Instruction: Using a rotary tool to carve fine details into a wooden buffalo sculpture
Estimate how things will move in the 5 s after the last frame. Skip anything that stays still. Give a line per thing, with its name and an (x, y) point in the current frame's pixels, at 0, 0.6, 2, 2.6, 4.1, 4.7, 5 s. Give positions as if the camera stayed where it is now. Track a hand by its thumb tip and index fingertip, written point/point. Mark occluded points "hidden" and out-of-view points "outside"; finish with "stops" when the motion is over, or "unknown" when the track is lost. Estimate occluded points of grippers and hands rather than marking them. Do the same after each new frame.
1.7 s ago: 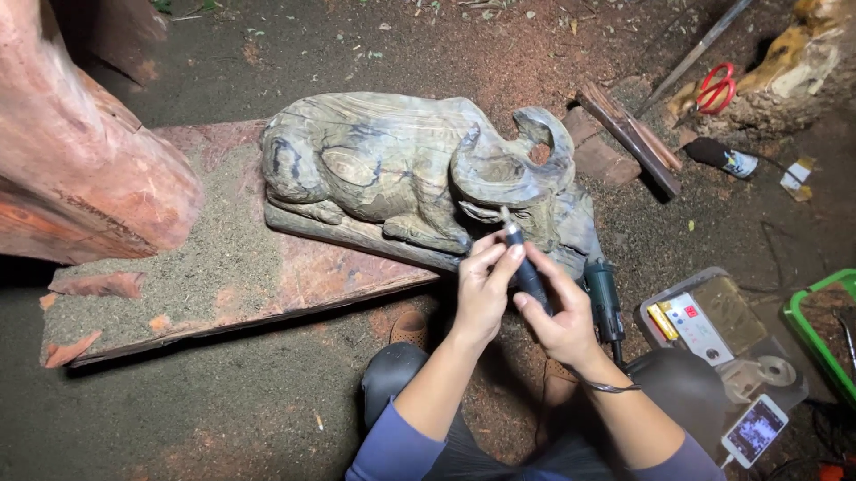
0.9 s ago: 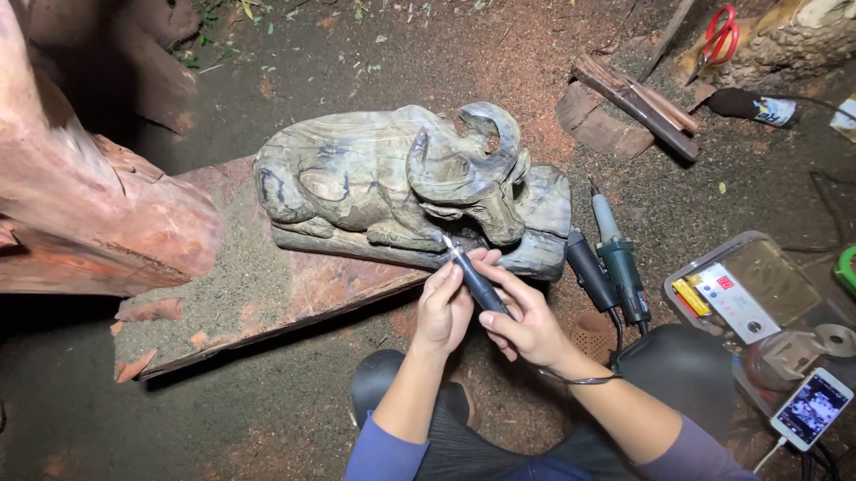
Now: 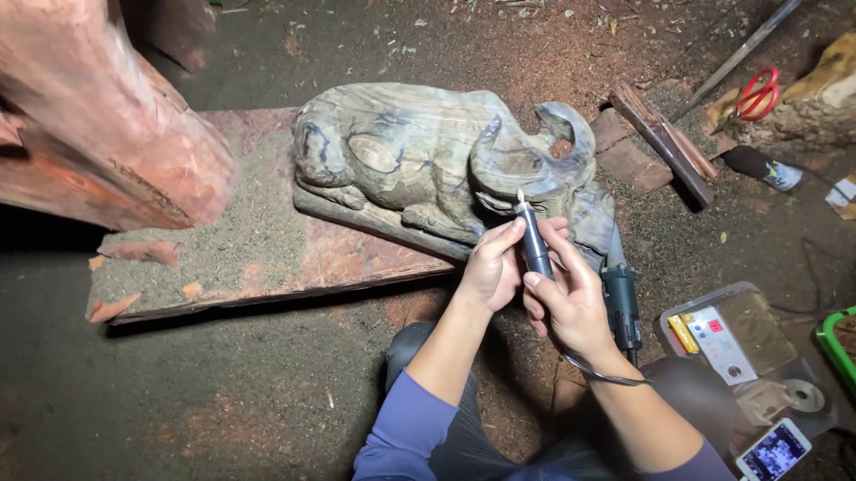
dark pen-style rotary carving handpiece: (534, 247) (530, 248) (561, 249) (561, 247) (547, 212) (537, 214) (538, 216)
left hand: (528, 217)/(550, 223) (527, 215)/(540, 222) (547, 221)/(555, 226) (550, 221)/(562, 218) (543, 187)/(559, 199) (535, 197)/(547, 208) (534, 200)/(542, 210)
right hand: (528, 276)/(539, 221) (528, 281)/(545, 229) (563, 273)/(560, 222) (562, 274)/(559, 222) (540, 227)/(550, 189) (525, 233)/(536, 193) (526, 235)/(538, 197)

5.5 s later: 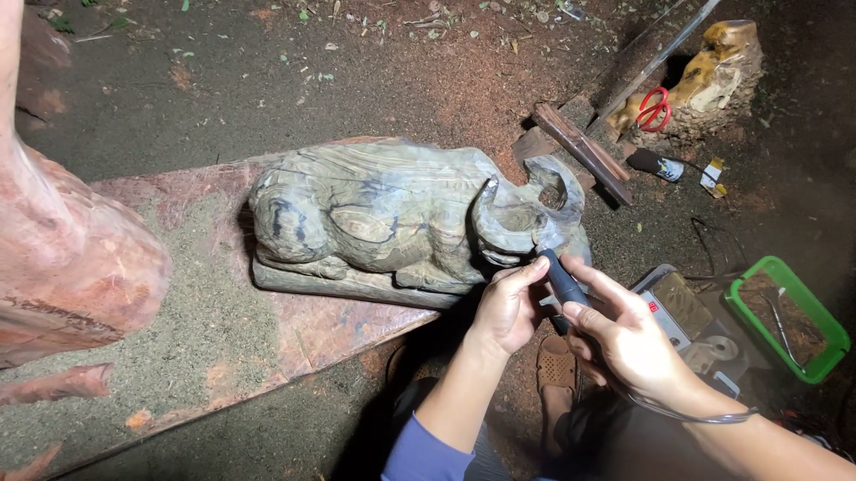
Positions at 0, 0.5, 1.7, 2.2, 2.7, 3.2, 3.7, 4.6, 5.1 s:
dark pen-style rotary carving handpiece: (563, 282) (566, 287) (728, 358) (594, 291) (566, 274) (562, 282) (564, 287) (585, 288) (597, 284)
left hand: (545, 260)/(555, 267) (547, 265)/(556, 272) (713, 339)/(718, 325) (574, 259)/(575, 250) (545, 248)/(560, 251) (542, 256)/(550, 260) (546, 261)/(565, 254) (561, 269)/(576, 260) (571, 270)/(576, 280)
right hand: (566, 311)/(563, 257) (570, 317)/(564, 260) (739, 394)/(720, 331) (611, 329)/(594, 266) (574, 307)/(561, 245) (568, 314)/(560, 251) (571, 319)/(560, 254) (600, 324)/(572, 261) (621, 314)/(580, 259)

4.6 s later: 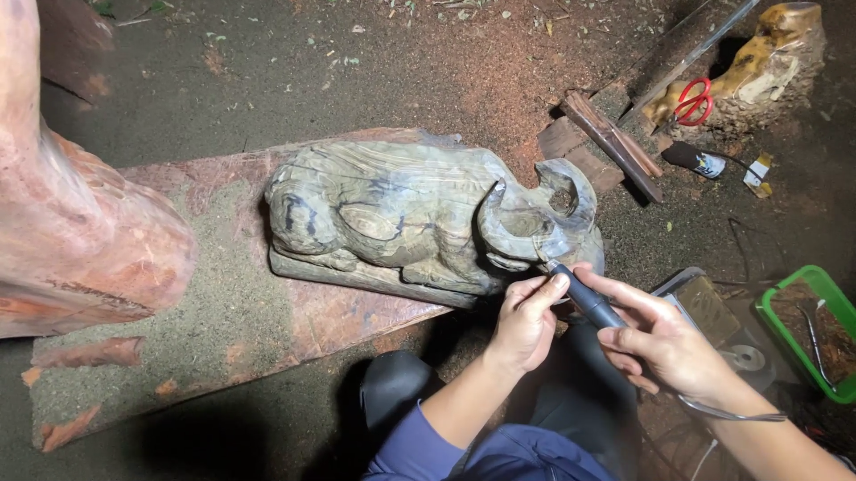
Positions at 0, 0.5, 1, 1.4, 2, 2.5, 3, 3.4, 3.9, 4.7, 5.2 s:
dark pen-style rotary carving handpiece: (588, 299) (602, 295) (603, 293) (598, 293) (589, 283) (593, 277) (589, 284) (587, 287) (597, 288) (605, 292) (625, 277)
left hand: (566, 278)/(583, 269) (576, 279)/(581, 290) (574, 273)/(594, 265) (568, 272)/(593, 262) (561, 257)/(582, 250) (571, 250)/(586, 246) (562, 260)/(594, 254) (558, 263)/(593, 255) (570, 263)/(595, 258) (576, 275)/(590, 265) (590, 257)/(602, 248)
right hand: (599, 338)/(578, 271) (624, 328)/(587, 268) (618, 325)/(586, 266) (611, 324)/(581, 266) (594, 312)/(567, 254) (597, 309)/(582, 247) (598, 315)/(573, 255) (600, 317)/(570, 259) (605, 320)/(582, 258) (621, 321)/(593, 269) (635, 304)/(604, 252)

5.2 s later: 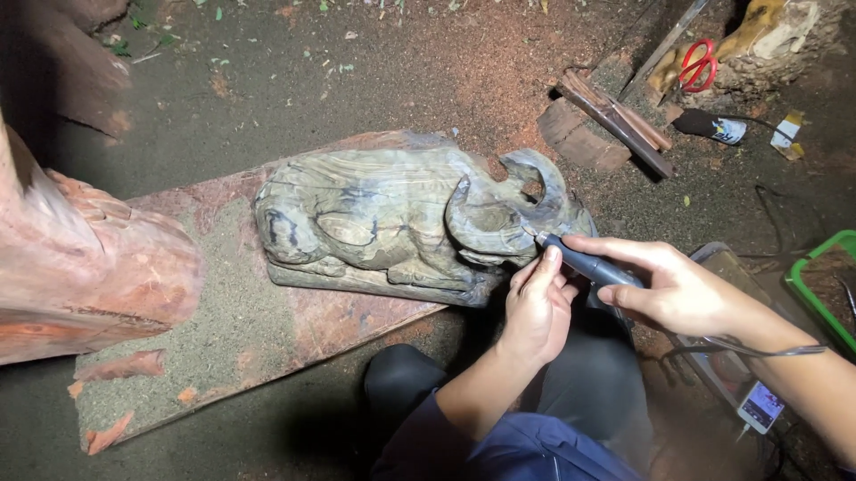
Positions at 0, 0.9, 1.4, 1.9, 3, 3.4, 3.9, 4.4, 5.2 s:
dark pen-style rotary carving handpiece: (591, 266) (602, 237) (604, 237) (607, 239) (646, 275) (606, 239) (609, 255) (601, 272) (591, 271)
left hand: (554, 248)/(570, 238) (567, 226)/(570, 219) (565, 226)/(568, 218) (569, 227)/(573, 217) (608, 252)/(619, 238) (564, 228)/(567, 214) (573, 235)/(585, 225) (575, 246)/(583, 244) (562, 249)/(570, 248)
right hand: (601, 293)/(567, 242) (622, 261)/(576, 217) (621, 259)/(572, 217) (627, 261)/(575, 220) (656, 305)/(626, 244) (625, 259)/(569, 220) (619, 281)/(583, 227) (598, 298)/(584, 241) (593, 295)/(577, 241)

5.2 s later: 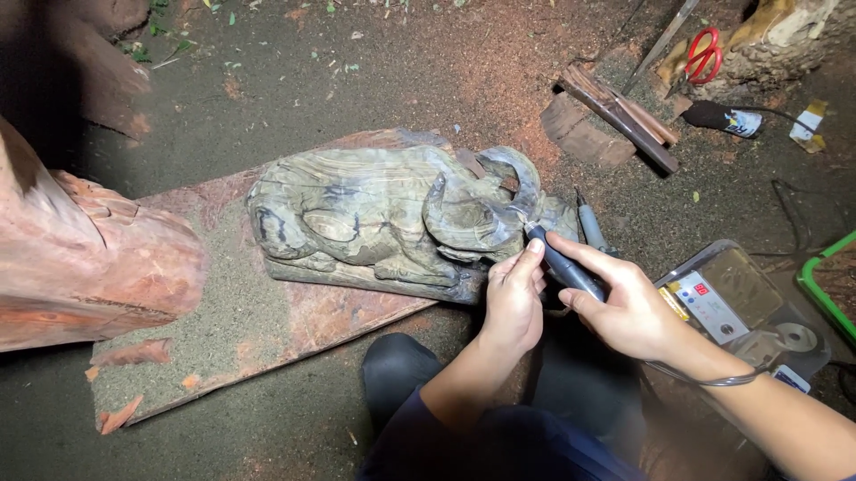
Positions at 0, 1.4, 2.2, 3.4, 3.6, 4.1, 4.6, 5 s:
dark pen-style rotary carving handpiece: (564, 269) (559, 245) (564, 251) (575, 280) (567, 271) (564, 277) (560, 282) (594, 317)
left hand: (540, 247)/(549, 245) (526, 228)/(542, 221) (532, 232)/(548, 225) (554, 256)/(570, 258) (552, 239)/(560, 241) (549, 244)/(556, 248) (546, 253)/(555, 246) (584, 293)/(597, 287)
right hand: (559, 293)/(544, 238) (567, 270)/(532, 222) (573, 276)/(537, 225) (573, 310)/(563, 249) (568, 300)/(556, 244) (565, 307)/(554, 249) (557, 311)/(549, 251) (583, 347)/(587, 289)

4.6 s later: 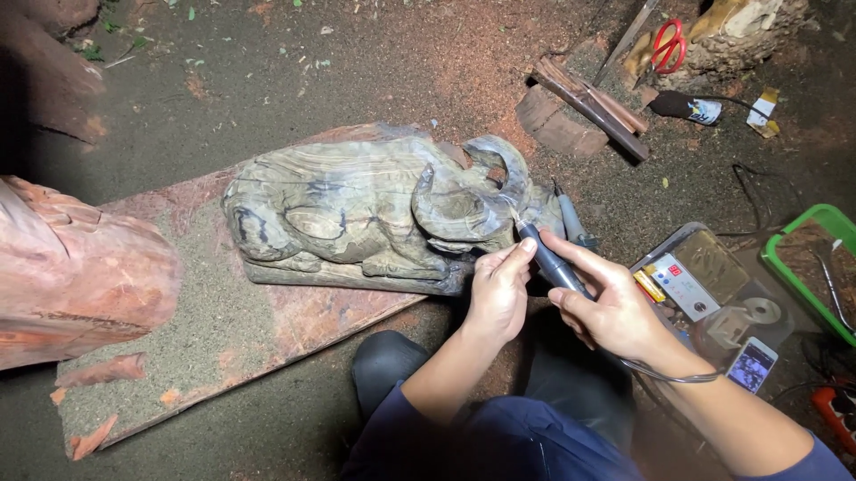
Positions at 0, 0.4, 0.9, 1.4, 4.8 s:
dark pen-style rotary carving handpiece: (554, 266) (588, 298) (568, 309) (498, 262) hidden
left hand: (538, 238)/(546, 231) (578, 275)/(590, 268) (541, 289)/(559, 280) (479, 233)/(500, 227) unknown
right hand: (553, 295)/(542, 235) (578, 329)/(579, 271) (572, 341)/(556, 284) (505, 288)/(486, 235) (744, 393)/(750, 380)

